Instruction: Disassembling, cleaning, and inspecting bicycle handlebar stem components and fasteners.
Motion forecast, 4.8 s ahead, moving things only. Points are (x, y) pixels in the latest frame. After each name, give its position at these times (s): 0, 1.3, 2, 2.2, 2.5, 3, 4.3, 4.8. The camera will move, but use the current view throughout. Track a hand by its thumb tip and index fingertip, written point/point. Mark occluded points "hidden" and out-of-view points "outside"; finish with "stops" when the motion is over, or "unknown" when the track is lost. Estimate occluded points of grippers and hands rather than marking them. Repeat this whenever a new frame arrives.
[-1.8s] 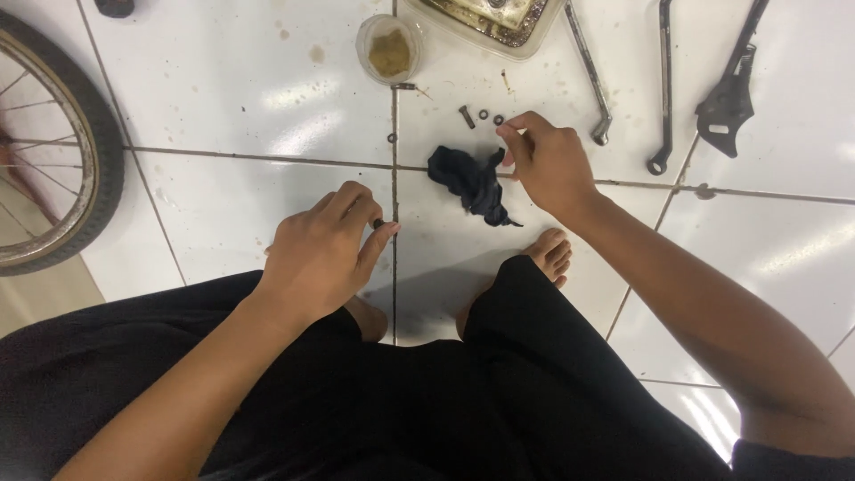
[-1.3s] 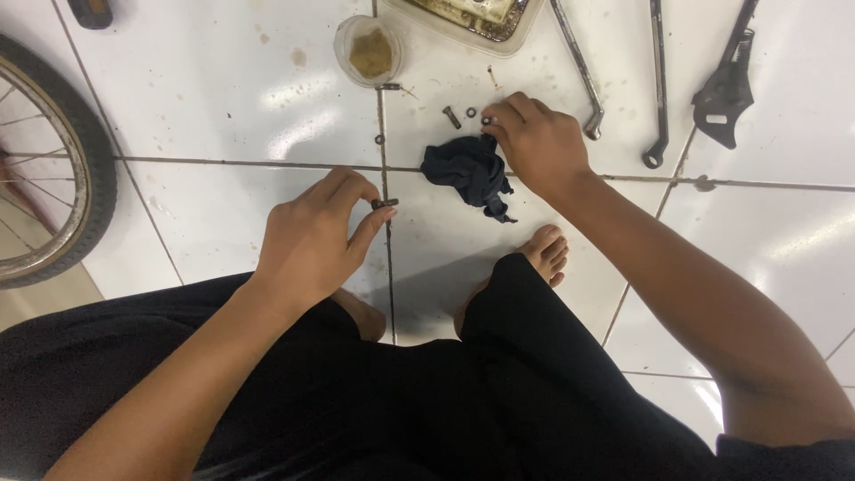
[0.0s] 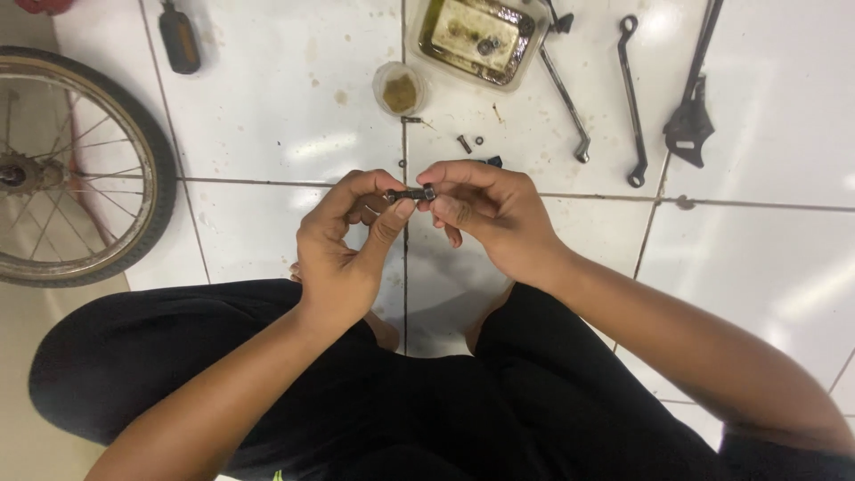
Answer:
short dark bolt: (402, 195) (173, 439) outside outside hidden hidden hidden hidden
small dark nut: (427, 194) outside outside outside hidden hidden hidden hidden
left hand: (409, 201)/(405, 190) (191, 461)/(172, 430) outside outside unknown
right hand: (437, 201)/(423, 180) outside outside outside unknown

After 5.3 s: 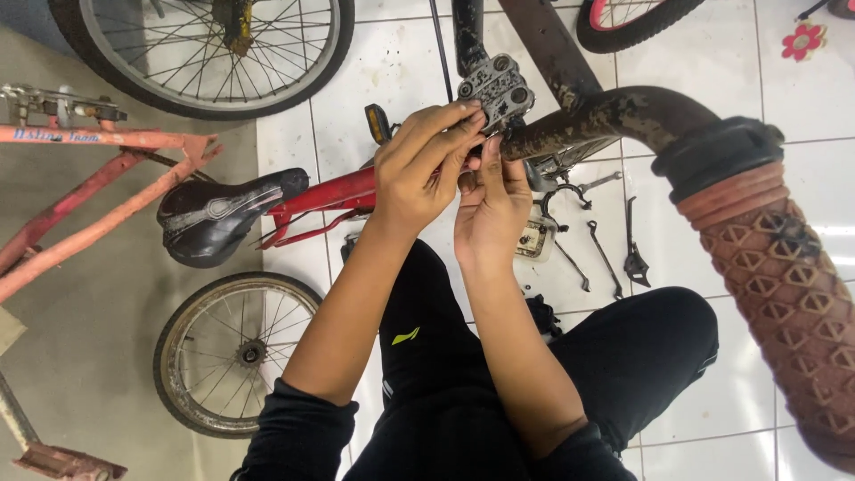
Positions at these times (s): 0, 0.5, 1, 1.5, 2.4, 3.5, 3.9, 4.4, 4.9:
left hand: (473, 129)/(481, 122) (473, 124)/(488, 116) (478, 130)/(470, 98) (467, 129)/(483, 121) (466, 137)/(477, 121) (478, 122)/(486, 104) (483, 125)/(490, 116) (487, 127)/(489, 112) (479, 127)/(484, 112)
right hand: (493, 145)/(489, 138) (496, 143)/(496, 134) (497, 146)/(494, 138) (499, 146)/(493, 141) (495, 145)/(483, 144) (505, 151)/(498, 138) (505, 141)/(488, 159) (506, 145)/(495, 140) (502, 144)/(489, 143)

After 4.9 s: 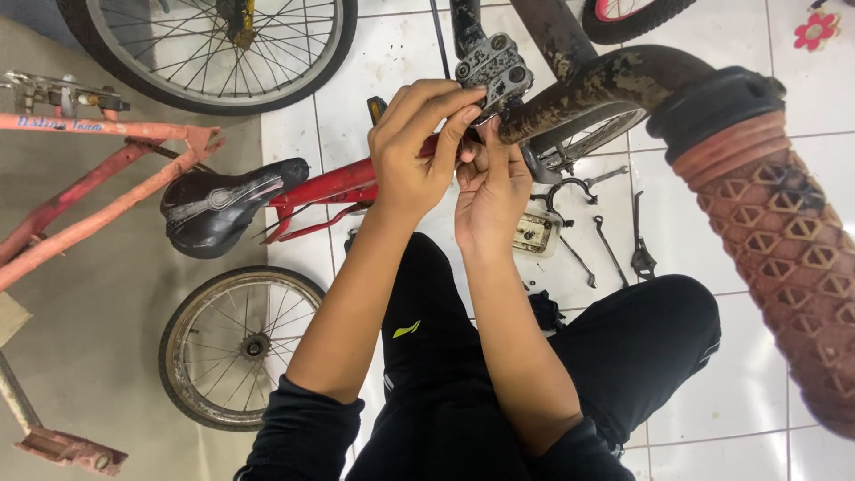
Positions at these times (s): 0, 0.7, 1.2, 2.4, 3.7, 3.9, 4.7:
rusty handlebar with stem clamp and orange grip: (584, 88) (594, 99) (599, 101) (599, 105) (597, 107) (595, 93) (573, 87)
left hand: (473, 111)/(478, 95) (486, 116)/(474, 96) (491, 119)/(487, 71) (489, 122)/(492, 87) (482, 110)/(482, 99) (475, 115)/(478, 82) (455, 107)/(467, 95)
right hand: (497, 129)/(485, 129) (499, 130)/(481, 129) (500, 135)/(489, 141) (504, 134)/(490, 147) (501, 136)/(489, 129) (496, 136)/(489, 121) (487, 130)/(485, 123)

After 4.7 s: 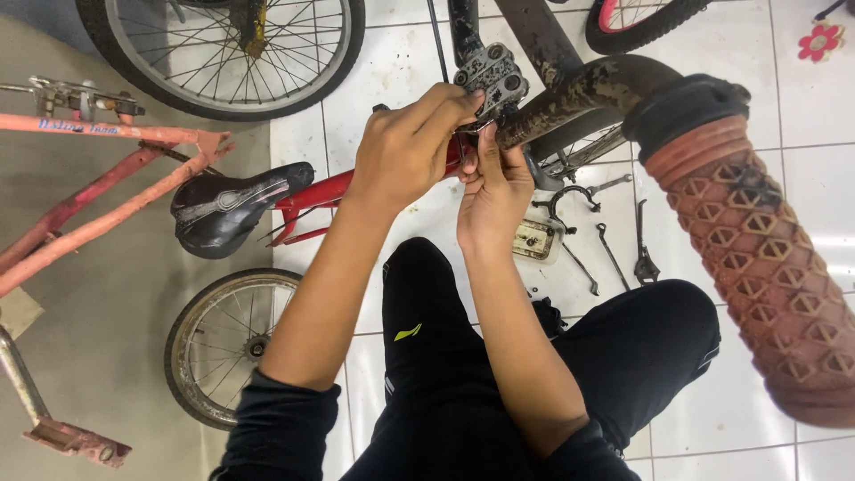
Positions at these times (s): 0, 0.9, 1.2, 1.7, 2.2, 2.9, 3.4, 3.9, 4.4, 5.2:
short dark bolt: hidden hidden hidden hidden hidden hidden hidden hidden (429, 199) (493, 270)
rusty handlebar with stem clamp and orange grip: (572, 94) (588, 100) (581, 108) (588, 110) (597, 116) (593, 120) (585, 118) (574, 106) (551, 61) hidden
left hand: (458, 112)/(470, 101) (486, 108)/(470, 95) (489, 112)/(465, 88) (490, 114)/(463, 107) (493, 110)/(466, 107) (480, 130)/(488, 123) (488, 101)/(456, 98) (469, 92)/(441, 78) (437, 199)/(436, 198) (562, 307)/(557, 310)
right hand: (490, 136)/(488, 129) (499, 137)/(483, 132) (496, 142)/(481, 146) (494, 143)/(481, 135) (480, 145)/(497, 129) (488, 144)/(491, 128) (478, 143)/(486, 130) (490, 153)/(474, 144) (482, 188)/(453, 196) (570, 302)/(563, 308)

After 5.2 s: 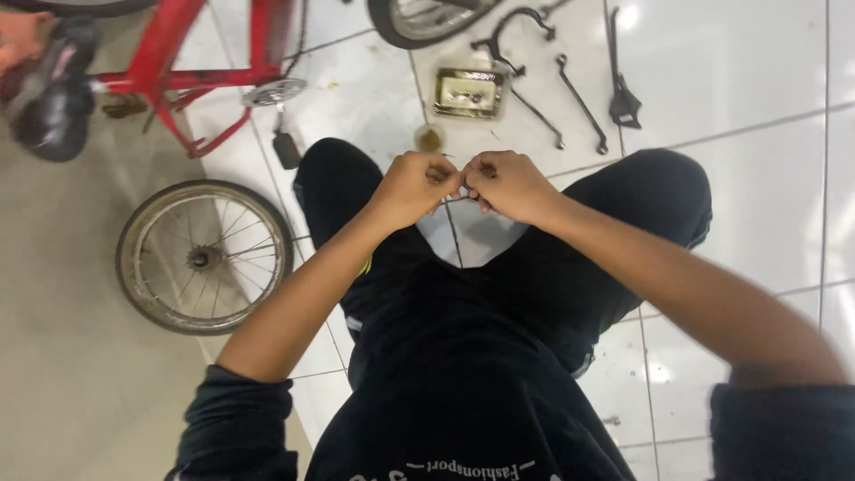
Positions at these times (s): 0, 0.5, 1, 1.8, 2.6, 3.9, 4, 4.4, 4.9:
short dark bolt: (389, 143) (439, 166) (464, 140) hidden hidden hidden hidden hidden hidden
small dark nut: hidden hidden (495, 142) hidden (480, 120) (444, 138) (429, 141) (371, 153) (312, 159)
steel bolt: (468, 171) (468, 171) (468, 171) (476, 144) (478, 109) (435, 138) (415, 144) (342, 161) (274, 172)
left hand: (457, 180)/(456, 185) (440, 173)/(433, 170) (468, 147)/(464, 145) (468, 143)/(471, 137) (473, 107)/(475, 102) (430, 137)/(428, 122) (408, 141)/(406, 125) (338, 161)/(327, 145) (277, 173)/(264, 161)
right hand: (472, 175)/(468, 183) (504, 133)/(502, 131) (497, 144)/(498, 142) (485, 137)/(483, 134) (482, 123)/(477, 117) (451, 146)/(443, 132) (437, 146)/(426, 135) (369, 164)/(369, 144) (308, 172)/(310, 150)

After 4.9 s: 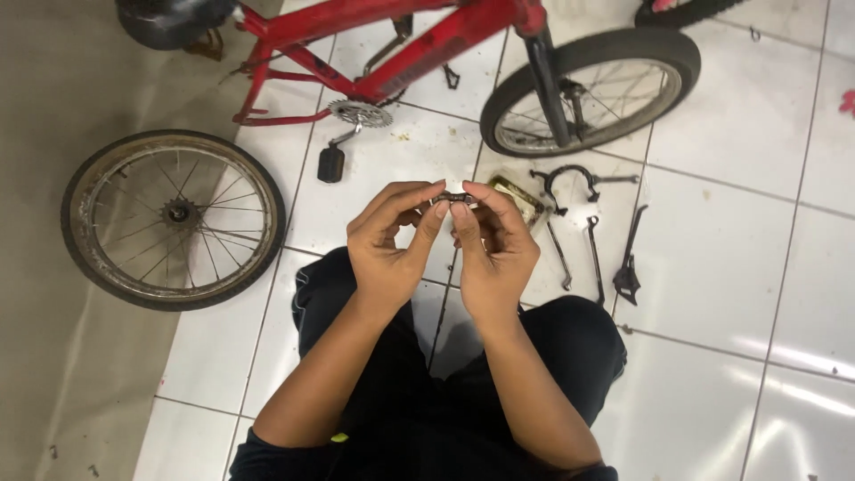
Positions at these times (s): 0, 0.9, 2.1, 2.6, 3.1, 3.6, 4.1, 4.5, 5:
left hand: (445, 199)/(442, 181) outside outside outside outside outside outside outside outside
right hand: (458, 210)/(468, 189) outside outside outside outside outside outside outside outside

